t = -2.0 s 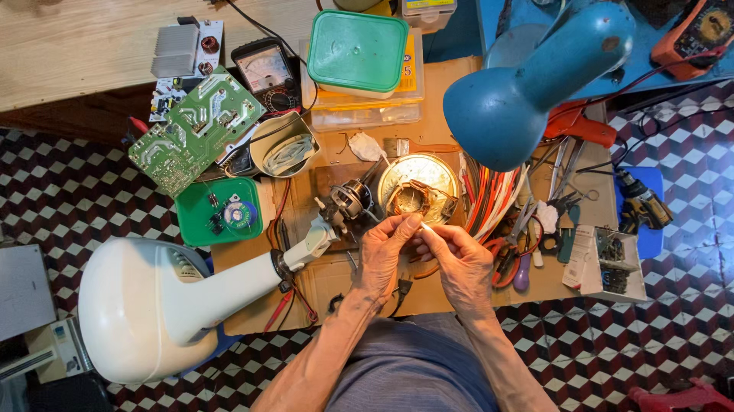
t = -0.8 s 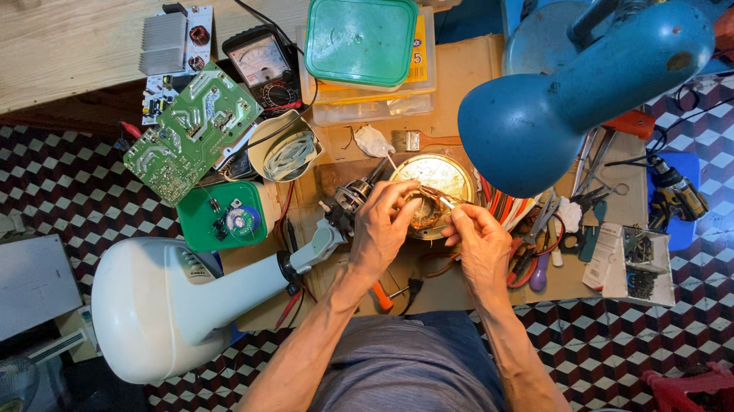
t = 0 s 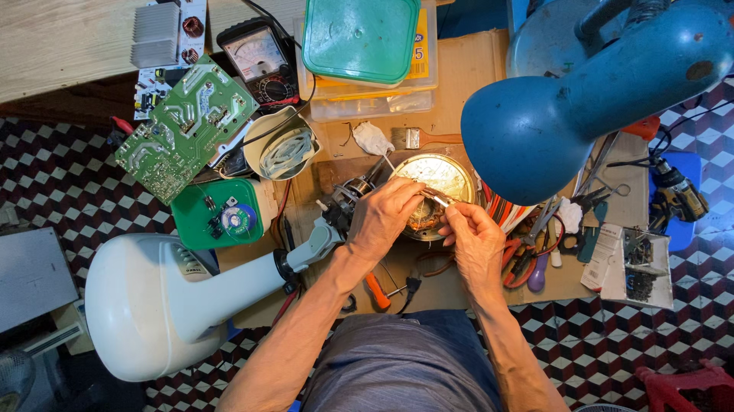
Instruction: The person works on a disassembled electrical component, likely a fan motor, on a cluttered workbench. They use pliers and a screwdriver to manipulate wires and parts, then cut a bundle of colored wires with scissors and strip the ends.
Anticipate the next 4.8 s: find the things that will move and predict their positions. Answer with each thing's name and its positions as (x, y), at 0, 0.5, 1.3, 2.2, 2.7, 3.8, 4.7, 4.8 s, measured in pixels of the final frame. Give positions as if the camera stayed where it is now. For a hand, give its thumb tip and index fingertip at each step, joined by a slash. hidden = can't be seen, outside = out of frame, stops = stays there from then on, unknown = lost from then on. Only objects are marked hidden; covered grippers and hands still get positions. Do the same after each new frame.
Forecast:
right hand: (452, 210)/(446, 208) (447, 210)/(443, 207) (443, 208)/(439, 205) (436, 206)/(434, 206) (440, 200)/(435, 202) (442, 197)/(436, 203) (445, 194)/(440, 204) (449, 194)/(443, 204)

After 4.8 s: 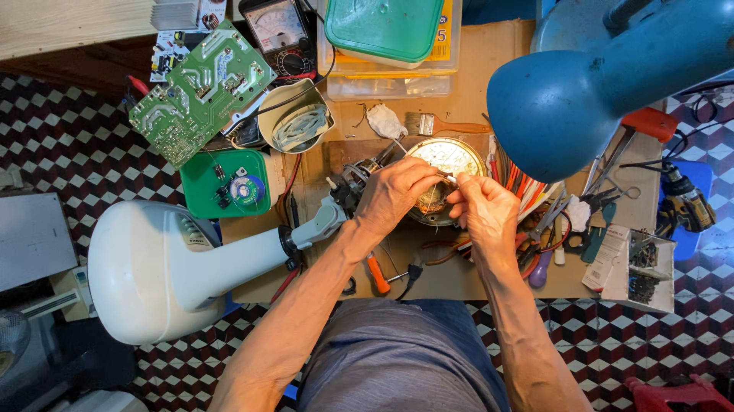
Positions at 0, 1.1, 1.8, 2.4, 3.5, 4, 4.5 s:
short white insulating sleeve: (451, 179) (454, 170) (449, 185) (448, 181) (459, 190) (459, 191) (457, 184)
right hand: (464, 175)/(457, 186) (468, 190)/(462, 167) (456, 186)/(450, 182) (453, 180)/(451, 188) (465, 182)/(462, 185) (468, 185)/(466, 187) (468, 185)/(469, 181)

